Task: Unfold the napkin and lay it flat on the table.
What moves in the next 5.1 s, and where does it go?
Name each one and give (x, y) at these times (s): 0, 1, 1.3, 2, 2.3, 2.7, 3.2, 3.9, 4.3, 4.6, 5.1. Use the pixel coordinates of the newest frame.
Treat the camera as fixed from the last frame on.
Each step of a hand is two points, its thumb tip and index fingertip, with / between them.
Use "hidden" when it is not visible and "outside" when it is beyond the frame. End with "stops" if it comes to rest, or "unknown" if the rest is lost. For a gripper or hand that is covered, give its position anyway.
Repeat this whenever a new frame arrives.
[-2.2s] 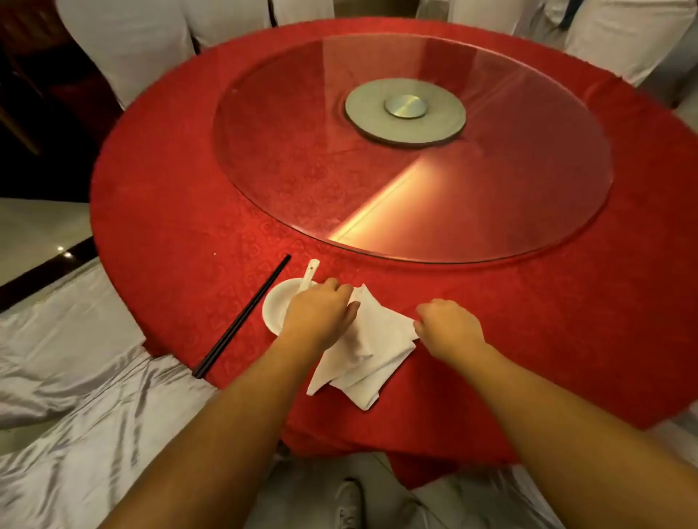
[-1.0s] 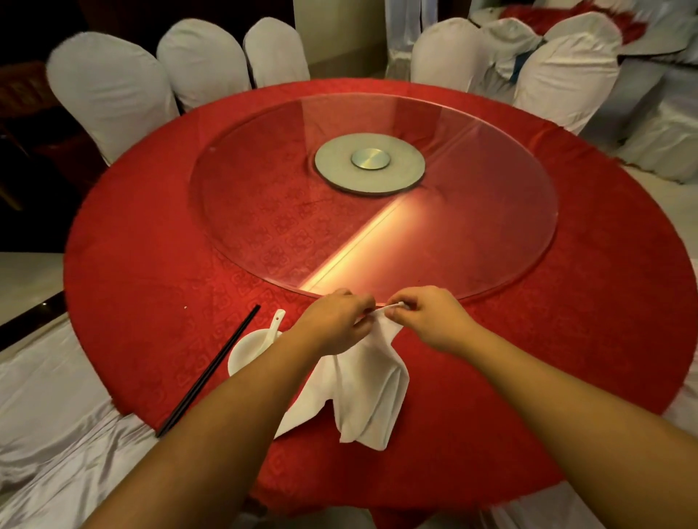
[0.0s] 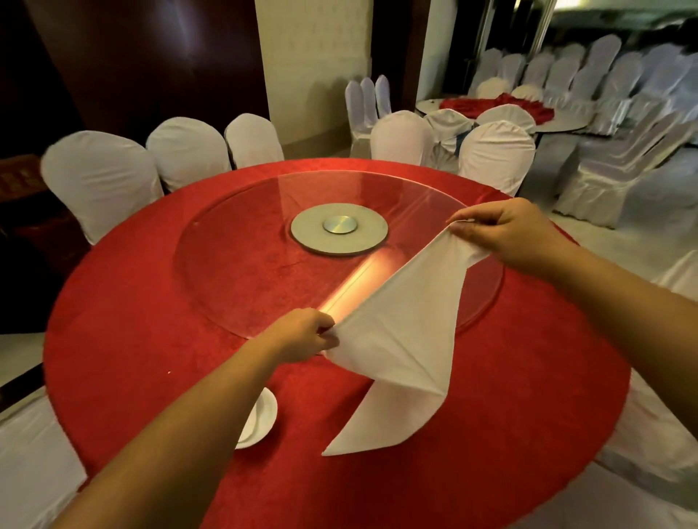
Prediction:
white cloth napkin: (406, 338) (455, 345) (456, 355) (426, 354) (403, 350) (399, 366) (400, 349) stops
left hand: (336, 340)/(327, 340) (305, 289)/(306, 288) (294, 275)/(302, 276) (309, 265)/(313, 267) (308, 272)/(308, 275) (304, 288)/(298, 288) (364, 334)/(362, 321) (397, 393)/(386, 370) (356, 404)/(346, 380) (344, 403)/(329, 380) (347, 452)/(328, 428)
right hand: (453, 229)/(446, 222) (638, 234)/(630, 229) (675, 228)/(665, 226) (516, 242)/(516, 243) (453, 255)/(453, 256) (427, 264)/(432, 264) (414, 308)/(410, 303) (398, 382)/(401, 360) (428, 375)/(433, 352) (456, 367)/(465, 348) (455, 368)/(465, 349)

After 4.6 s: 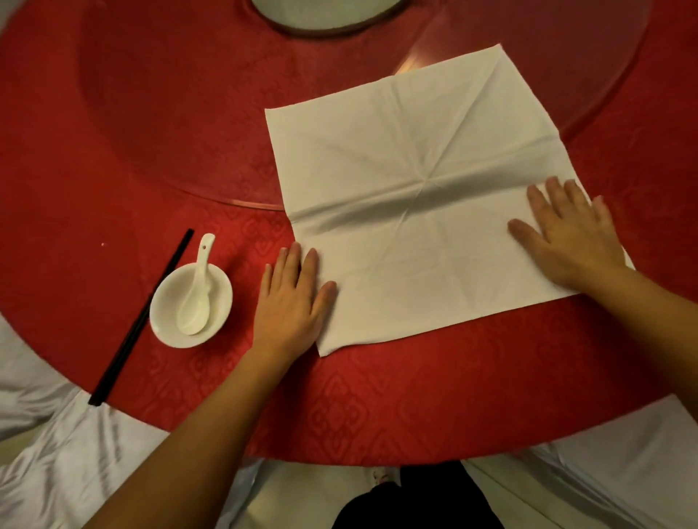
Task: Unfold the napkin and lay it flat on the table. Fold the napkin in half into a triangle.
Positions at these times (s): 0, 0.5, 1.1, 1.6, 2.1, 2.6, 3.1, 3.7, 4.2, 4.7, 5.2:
white cloth napkin: (425, 191) (425, 191) (425, 191) (425, 191) (425, 191) (425, 191) (425, 191) (425, 191) (431, 185) (416, 171) (423, 189)
left hand: (330, 282)/(310, 249) (334, 347)/(308, 315) (330, 343)/(321, 317) (372, 300)/(364, 268) (416, 266)/(393, 230) (377, 214)/(367, 185) (371, 125)/(353, 106) (339, 118)/(314, 103) (270, 104)/(257, 100) (284, 93)/(278, 91) (356, 122)/(357, 84)
right hand: (516, 221)/(537, 186) (514, 222)/(536, 188) (514, 221)/(536, 188) (519, 219)/(537, 189) (464, 238)/(478, 198) (464, 165)/(466, 137) (386, 125)/(387, 99) (463, 82)/(477, 59) (362, 124)/(373, 105) (291, 106)/(298, 116) (356, 95)/(339, 99)

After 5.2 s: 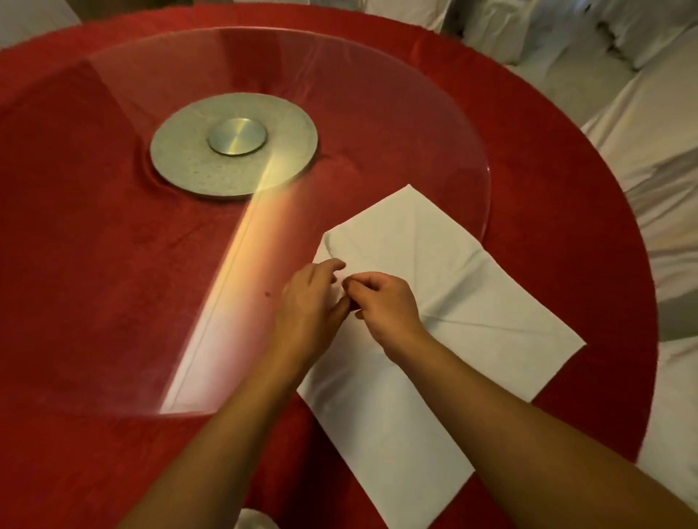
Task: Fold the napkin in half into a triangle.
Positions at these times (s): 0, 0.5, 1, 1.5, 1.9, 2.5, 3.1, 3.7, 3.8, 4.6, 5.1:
white cloth napkin: (425, 333) (433, 344) (454, 341) (462, 344) (464, 341) (461, 341) (463, 343) (474, 358) (480, 362) (508, 412) (522, 419)
left hand: (353, 297)/(343, 265) (398, 395)/(362, 347) (410, 486)/(386, 450) (403, 521)/(399, 495) outside/(408, 516) outside outside outside outside outside (472, 495)/(445, 456)
right hand: (348, 277)/(338, 286) (491, 305)/(484, 308) (557, 330)/(554, 334) (577, 338)/(569, 341) (582, 336)/(574, 337) (588, 337)/(578, 335) (591, 339)/(583, 340) (607, 375)/(603, 379) (616, 391)/(615, 397) outside (591, 480)/(561, 459)

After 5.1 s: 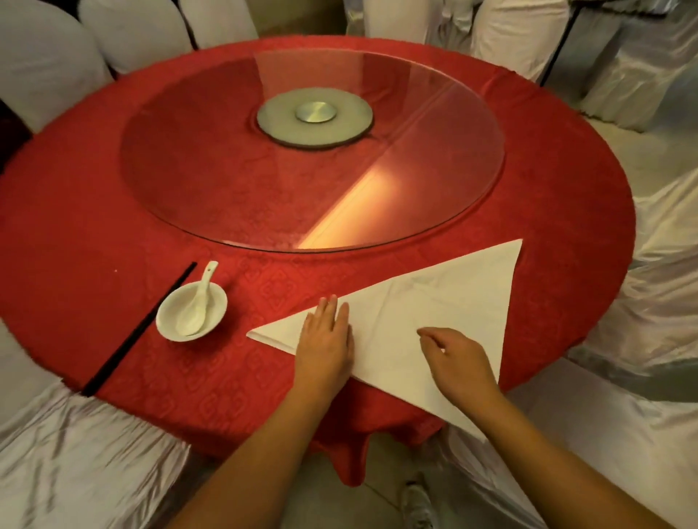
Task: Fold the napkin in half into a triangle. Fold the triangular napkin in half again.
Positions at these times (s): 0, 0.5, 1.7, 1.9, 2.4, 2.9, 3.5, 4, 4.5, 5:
left hand: (345, 328)/(341, 302) (363, 321)/(326, 300) (385, 306)/(365, 285) (353, 311)/(328, 293) (303, 316)/(258, 314) (356, 304)/(336, 282) (365, 311)/(346, 289) (279, 315)/(269, 310) (281, 327)/(265, 329) (315, 277)/(318, 279)
right hand: (425, 337)/(417, 329) (382, 306)/(378, 282) (432, 276)/(433, 254) (462, 259)/(471, 239) (481, 245)/(500, 228) (450, 259)/(453, 239) (413, 286)/(423, 263) (343, 324)/(364, 294) (298, 359)/(319, 333) (334, 352)/(345, 340)

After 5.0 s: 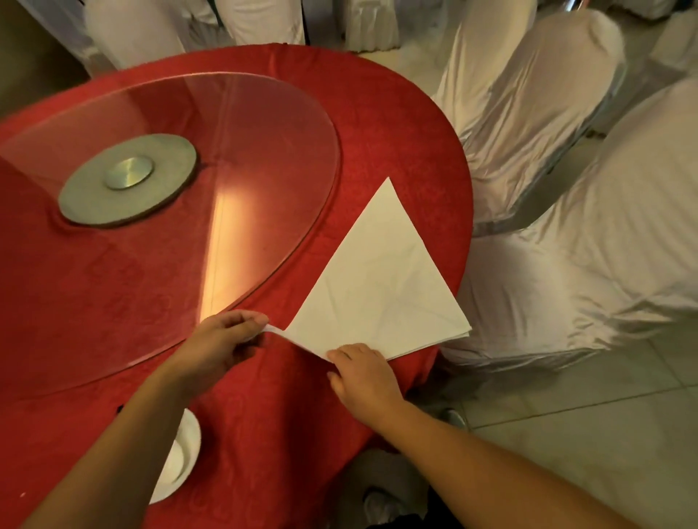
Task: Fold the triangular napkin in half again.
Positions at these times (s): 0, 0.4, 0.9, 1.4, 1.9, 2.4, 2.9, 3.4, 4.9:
white cloth napkin: (376, 289) (382, 274) (382, 255) (382, 260) (386, 258) (390, 253) (395, 241) (396, 229) (396, 229)
left hand: (267, 323)/(270, 323) (307, 218)/(314, 228) (368, 158)/(370, 170) (389, 175)/(384, 181) (390, 176)/(382, 182) (392, 176)/(385, 184) (396, 165)/(385, 168) (381, 172)/(372, 165) (446, 275)/(424, 246)
right hand: (328, 369)/(327, 352) (382, 338)/(387, 338) (432, 325)/(441, 327) (446, 305)/(445, 306) (458, 305)/(455, 306) (460, 312)/(461, 309) (467, 304)/(464, 295) (476, 280)/(475, 278) (444, 278)/(465, 261)

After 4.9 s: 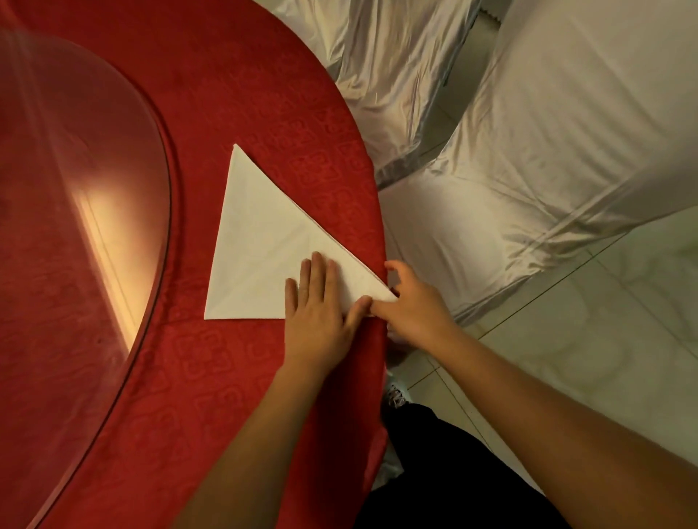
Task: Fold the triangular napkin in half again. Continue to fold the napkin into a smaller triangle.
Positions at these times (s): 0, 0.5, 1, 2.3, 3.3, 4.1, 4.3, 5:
white cloth napkin: (273, 256) (273, 256) (273, 256) (273, 256) (284, 272) (269, 245) (262, 228) (253, 219)
left hand: (365, 298)/(326, 259) (383, 307)/(331, 264) (278, 296)/(241, 278) (286, 288)/(227, 275) (365, 334)/(335, 301) (263, 303)/(253, 296) (248, 304)/(240, 307) (208, 300)/(209, 293)
right hand: (364, 302)/(383, 261) (403, 309)/(396, 285) (297, 272)/(287, 258) (221, 194)/(206, 162) (410, 320)/(400, 312) (311, 174)/(283, 162) (271, 147)/(242, 131) (240, 149)/(221, 138)

